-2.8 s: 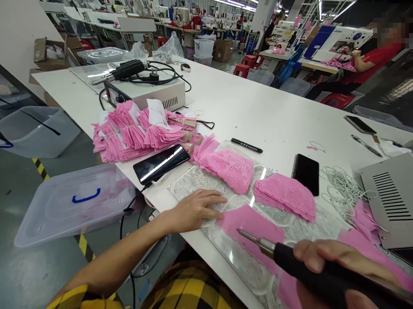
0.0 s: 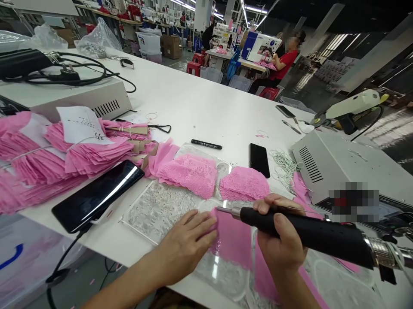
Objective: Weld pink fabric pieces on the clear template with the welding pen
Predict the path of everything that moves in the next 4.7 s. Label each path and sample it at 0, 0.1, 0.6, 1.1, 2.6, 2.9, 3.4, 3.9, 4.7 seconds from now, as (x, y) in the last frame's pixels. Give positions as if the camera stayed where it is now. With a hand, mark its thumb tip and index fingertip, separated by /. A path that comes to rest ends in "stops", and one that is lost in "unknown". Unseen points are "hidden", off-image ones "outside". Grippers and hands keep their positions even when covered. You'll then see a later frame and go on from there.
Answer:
black welding pen: (307, 232) (306, 231) (312, 232) (368, 256) (372, 257) (388, 275) (384, 272) (402, 299) (376, 263)
right hand: (276, 214)/(276, 206) (275, 213)/(276, 205) (282, 213)/(283, 208) (331, 232)/(327, 223) (335, 235)/(332, 230) (352, 252)/(343, 241) (342, 249)/(338, 243) (366, 278)/(353, 262) (339, 243)/(335, 233)

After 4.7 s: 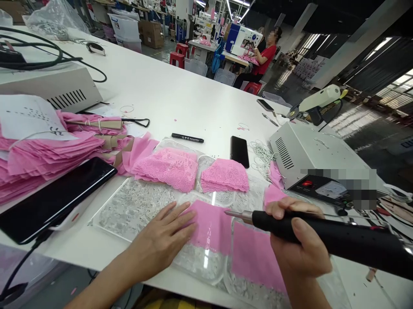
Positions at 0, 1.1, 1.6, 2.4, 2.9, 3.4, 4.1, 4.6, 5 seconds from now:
black welding pen: (323, 235) (288, 218) (278, 213) (254, 214) (242, 219) (240, 219) (243, 219) (367, 254) (375, 269)
left hand: (186, 232)/(198, 227) (186, 233)/(196, 228) (184, 235)/(195, 230) (168, 247)/(180, 237) (160, 254)/(171, 244) (158, 257)/(169, 245) (160, 258)/(172, 244) (173, 258)/(193, 251) (240, 261)/(250, 255)
right hand: (297, 221)/(294, 213) (263, 205)/(262, 199) (258, 202)/(258, 198) (235, 203)/(235, 198) (230, 210)/(230, 205) (229, 211)/(229, 205) (227, 211)/(228, 207) (331, 236)/(327, 224) (340, 245)/(338, 236)

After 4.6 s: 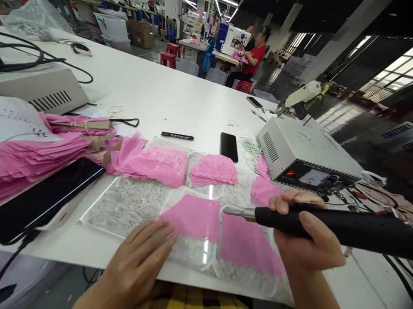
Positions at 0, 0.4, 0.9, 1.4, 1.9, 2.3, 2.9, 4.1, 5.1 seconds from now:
black welding pen: (326, 226) (338, 240) (320, 231) (325, 236) (321, 239) (323, 245) (329, 244) (371, 250) (376, 257)
left hand: (162, 248)/(181, 240) (227, 247)/(236, 242) (230, 249)/(236, 242) (230, 262)/(235, 254) (231, 267)/(236, 260) (229, 272)/(237, 265) (231, 272)/(237, 264) (228, 245)/(236, 236) (229, 245)/(235, 238)
right hand: (300, 214)/(296, 204) (311, 223)/(309, 215) (294, 216)/(293, 211) (302, 223)/(300, 217) (294, 226)/(292, 221) (307, 237)/(298, 229) (313, 235)/(305, 227) (339, 234)/(337, 228) (344, 239)/(341, 232)

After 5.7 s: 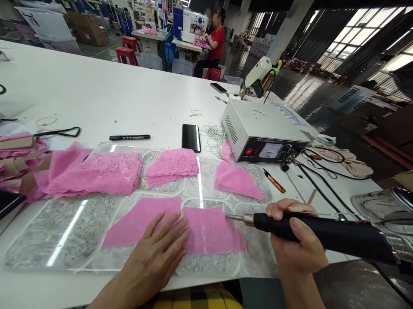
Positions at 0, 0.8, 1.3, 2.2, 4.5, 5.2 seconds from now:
black welding pen: (318, 233) (331, 245) (360, 264) (355, 268) (293, 271) hidden
pink lace fabric piece: (143, 220) (143, 220) (143, 220) (143, 220) (146, 236) (142, 237)
left hand: (183, 244)/(194, 234) (184, 244)/(194, 233) (185, 245)/(195, 235) (184, 245)/(195, 234) (116, 231)/(120, 233) (107, 252)/(115, 248)
right hand: (295, 220)/(291, 214) (307, 230)/(302, 222) (332, 246)/(324, 236) (325, 249)/(319, 240) (221, 264)/(220, 243) (171, 244)/(175, 243)

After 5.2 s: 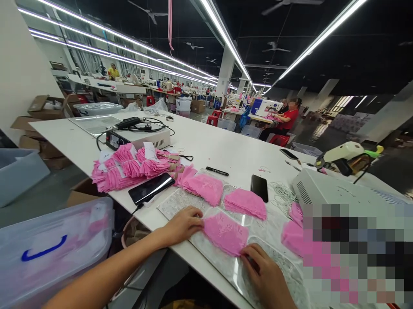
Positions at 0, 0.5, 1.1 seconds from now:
pink lace fabric piece: (225, 233) (226, 179) (222, 171)
left hand: (201, 229)/(205, 230) (210, 168)/(209, 165) (206, 163)/(204, 164)
right hand: (241, 255)/(240, 260) (240, 179)/(241, 184) (235, 169)/(233, 171)

